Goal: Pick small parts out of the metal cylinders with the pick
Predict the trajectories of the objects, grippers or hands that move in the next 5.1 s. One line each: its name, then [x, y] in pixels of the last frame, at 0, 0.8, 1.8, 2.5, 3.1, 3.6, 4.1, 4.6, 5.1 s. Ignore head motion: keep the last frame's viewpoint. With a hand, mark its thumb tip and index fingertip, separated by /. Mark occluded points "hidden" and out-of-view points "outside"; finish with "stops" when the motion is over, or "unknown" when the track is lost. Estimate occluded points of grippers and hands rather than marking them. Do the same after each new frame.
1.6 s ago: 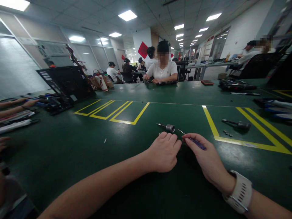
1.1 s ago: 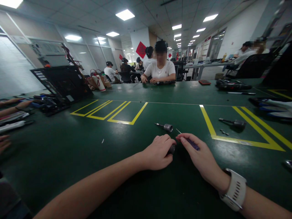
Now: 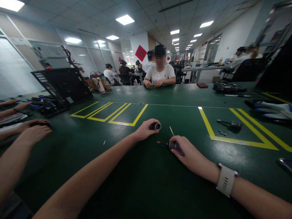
purple-handled metal pick: [177, 145] [194, 122] [189, 128] [211, 121] [208, 123] [177, 135] [181, 155] [174, 146] [174, 145]
metal cylinder with a thin stem: [172, 145] [192, 122] [186, 130] [208, 121] [207, 124] [200, 124] stops
metal cylinder with a thin stem: [156, 127] [163, 137] [159, 130] [159, 132] [161, 133] [159, 136] [161, 144] stops
left hand: [158, 132]/[160, 125] [164, 142]/[167, 134] [161, 135]/[161, 128] [162, 137]/[162, 130] [163, 138]/[164, 131] [163, 142]/[162, 134] [163, 148]/[164, 145] stops
right hand: [174, 150]/[170, 143] [191, 125]/[189, 120] [185, 133]/[183, 128] [206, 124]/[205, 119] [203, 125]/[204, 121] [181, 126]/[178, 138] [172, 151]/[173, 156] [176, 144]/[175, 152] [177, 139]/[176, 145]

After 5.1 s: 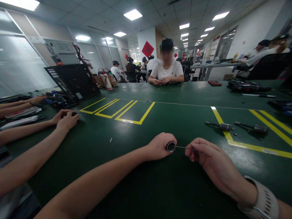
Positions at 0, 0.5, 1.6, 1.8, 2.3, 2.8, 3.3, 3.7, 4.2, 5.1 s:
metal cylinder with a thin stem: [171, 147] [171, 146] [169, 142] [168, 141] [166, 138] [166, 139] [167, 141] [168, 142] [169, 144] [167, 141]
left hand: [173, 150]/[174, 149] [172, 148]/[173, 148] [174, 146]/[172, 145] [173, 145]/[172, 144] [170, 142]/[170, 141] [169, 143]/[170, 142] [170, 144]/[170, 143] [171, 145]/[171, 144] [172, 147]/[172, 147] [170, 145]/[171, 145]
right hand: [192, 142]/[191, 149] [191, 145]/[189, 153] [194, 144]/[191, 150] [188, 149]/[184, 152] [187, 146]/[183, 148] [188, 146]/[184, 149] [186, 148]/[182, 152] [191, 140]/[189, 146] [191, 141]/[190, 147] [189, 144]/[184, 148]

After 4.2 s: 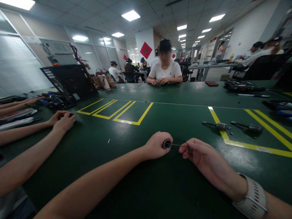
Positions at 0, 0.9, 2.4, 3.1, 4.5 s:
purple-handled metal pick: [184, 147] [182, 146] [199, 141] [199, 139] [194, 143]
metal cylinder with a thin stem: [167, 144] [165, 142] [170, 142] hidden [176, 138]
left hand: [170, 147]/[170, 147] [168, 146]/[169, 145] [179, 148]/[174, 144] [181, 150]/[176, 145] [187, 156]/[186, 153]
right hand: [189, 141]/[187, 147] [186, 144]/[182, 148] [204, 135]/[204, 140] [194, 135]/[192, 136] [192, 148]/[186, 145]

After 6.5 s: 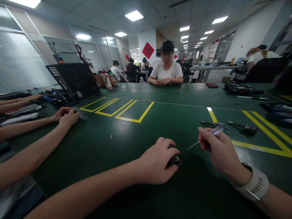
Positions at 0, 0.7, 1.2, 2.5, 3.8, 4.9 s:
purple-handled metal pick: [209, 135] [197, 149] [204, 144] [178, 186] [159, 188] [194, 145]
metal cylinder with a thin stem: [175, 161] [165, 141] [167, 147] [164, 143] [154, 130] [162, 140]
left hand: [180, 169]/[183, 156] [165, 141]/[166, 134] [168, 153]/[168, 141] [166, 146]/[164, 136] [154, 132]/[153, 125] [162, 142]/[162, 134]
right hand: [197, 128]/[199, 139] [182, 148]/[189, 162] [200, 132]/[202, 147] [173, 194]/[166, 197] [164, 200]/[166, 204] [184, 146]/[190, 155]

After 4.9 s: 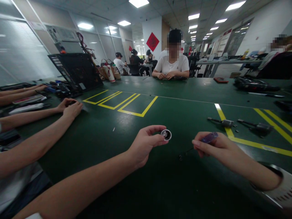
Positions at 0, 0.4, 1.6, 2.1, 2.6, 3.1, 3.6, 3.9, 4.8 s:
purple-handled metal pick: [202, 142] [201, 142] [206, 135] [205, 136] [217, 133] [208, 139] [205, 139] [225, 136] [224, 166]
metal cylinder with a thin stem: [166, 135] [167, 135] [185, 147] [190, 147] [188, 144] [174, 138] [176, 142] [174, 142] [175, 145]
left hand: [167, 137]/[166, 128] [167, 137]/[167, 128] [185, 152]/[189, 141] [190, 152]/[192, 140] [189, 148]/[190, 137] [173, 141]/[172, 131] [177, 145]/[175, 134] [176, 146]/[173, 134] [177, 150]/[176, 137]
right hand: [191, 142]/[197, 152] [189, 140]/[193, 151] [197, 129]/[198, 135] [194, 131]/[196, 137] [206, 124]/[207, 133] [194, 134]/[195, 145] [196, 131]/[198, 141] [217, 128]/[216, 138] [198, 159]/[200, 173]

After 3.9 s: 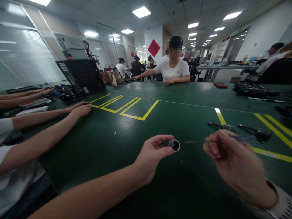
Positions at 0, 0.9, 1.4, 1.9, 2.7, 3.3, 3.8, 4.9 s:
purple-handled metal pick: [223, 140] [221, 170] [202, 188] [198, 193] [199, 193] [202, 194] [201, 194] [194, 193]
metal cylinder with a thin stem: [174, 145] [175, 149] [173, 150] [173, 151] stops
left hand: [176, 150]/[174, 138] [177, 154]/[176, 141] [175, 155]/[175, 146] [175, 153]/[175, 146] stops
right hand: [215, 132]/[214, 142] [197, 162]/[199, 176] [190, 179]/[185, 184] [194, 179]/[186, 191] [192, 179]/[188, 194] [193, 179]/[188, 192] [194, 177]/[186, 188] [190, 180]/[186, 196]

